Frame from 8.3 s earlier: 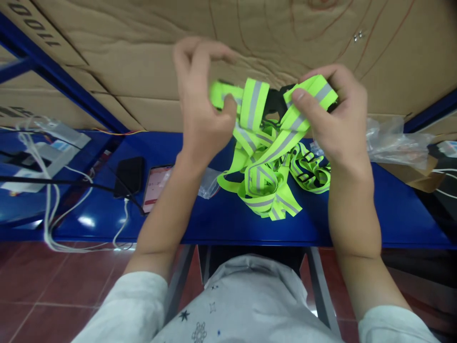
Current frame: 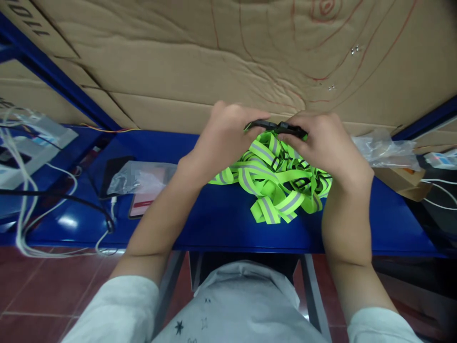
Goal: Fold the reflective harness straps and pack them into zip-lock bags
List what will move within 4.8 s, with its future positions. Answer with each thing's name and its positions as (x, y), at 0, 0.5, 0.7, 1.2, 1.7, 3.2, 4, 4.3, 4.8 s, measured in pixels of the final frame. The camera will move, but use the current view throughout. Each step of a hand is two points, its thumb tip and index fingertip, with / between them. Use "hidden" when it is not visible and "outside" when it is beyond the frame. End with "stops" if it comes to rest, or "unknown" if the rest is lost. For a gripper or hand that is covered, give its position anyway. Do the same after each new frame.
neon green reflective harness with black buckle: (268, 160) (269, 161) (269, 161) (270, 165) (271, 161) (297, 137) (280, 135) stops
left hand: (266, 127)/(273, 119) (268, 127)/(268, 125) (264, 130)/(268, 126) (267, 144)/(282, 122) (274, 131)/(279, 104) (286, 130)/(293, 127) (298, 138)/(290, 103) (295, 145)/(294, 90) (295, 145)/(290, 115)
right hand: (281, 136)/(280, 138) (282, 138)/(281, 140) (280, 139)/(280, 140) (274, 143)/(275, 146) (279, 137)/(278, 136) (326, 76)/(307, 96) (286, 124)/(278, 114) (281, 127)/(279, 112) (279, 114)/(278, 107)

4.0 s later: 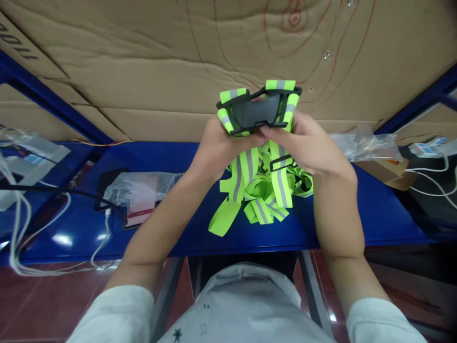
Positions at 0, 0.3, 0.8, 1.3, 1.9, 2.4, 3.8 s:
neon green reflective harness with black buckle: (257, 138) (256, 137) (260, 137) (251, 141) (273, 122) (256, 150) (258, 119)
left hand: (274, 140)/(264, 108) (271, 147)/(264, 97) (273, 146)/(267, 119) (268, 144)/(262, 103) (282, 161)/(290, 147) (259, 109)/(291, 138) (270, 147)/(280, 144)
right hand: (259, 128)/(254, 119) (255, 131)/(253, 117) (255, 119)/(254, 113) (261, 151)/(248, 123) (287, 107)/(295, 74) (286, 129)/(256, 106) (278, 105)/(281, 89)

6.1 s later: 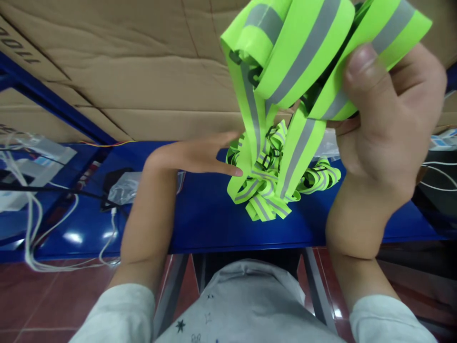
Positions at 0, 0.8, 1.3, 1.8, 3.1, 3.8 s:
neon green reflective harness with black buckle: (293, 86) (263, 111) (257, 105) (268, 108) (247, 135) (258, 148)
left hand: (244, 174)/(262, 128) (253, 148)/(266, 130) (249, 140)/(241, 87) (225, 111)/(250, 88) (256, 119)/(275, 129) (264, 147)/(286, 144)
right hand: (350, 56)/(333, 42) (288, 92)/(288, 78) (297, 93)/(291, 72) (300, 84)/(298, 62) (296, 143)/(275, 74) (256, 158)/(254, 144)

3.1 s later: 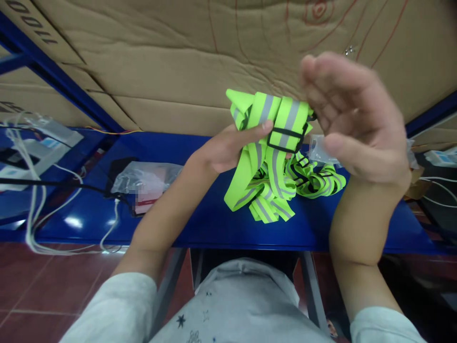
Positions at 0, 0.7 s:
neon green reflective harness with black buckle: (266, 133) (276, 148)
left hand: (279, 119)/(293, 131) (285, 147)/(301, 147)
right hand: (322, 146)/(313, 75) (273, 157)/(271, 144)

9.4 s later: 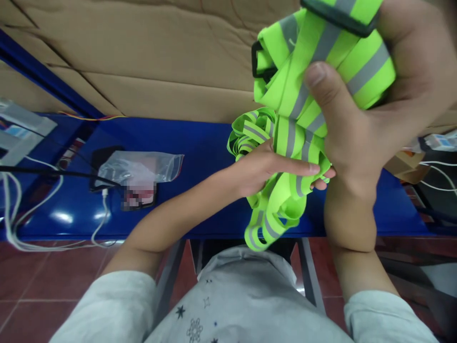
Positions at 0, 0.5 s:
neon green reflective harness with black buckle: (307, 110) (277, 135)
left hand: (329, 167)/(328, 162) (314, 141)/(334, 156)

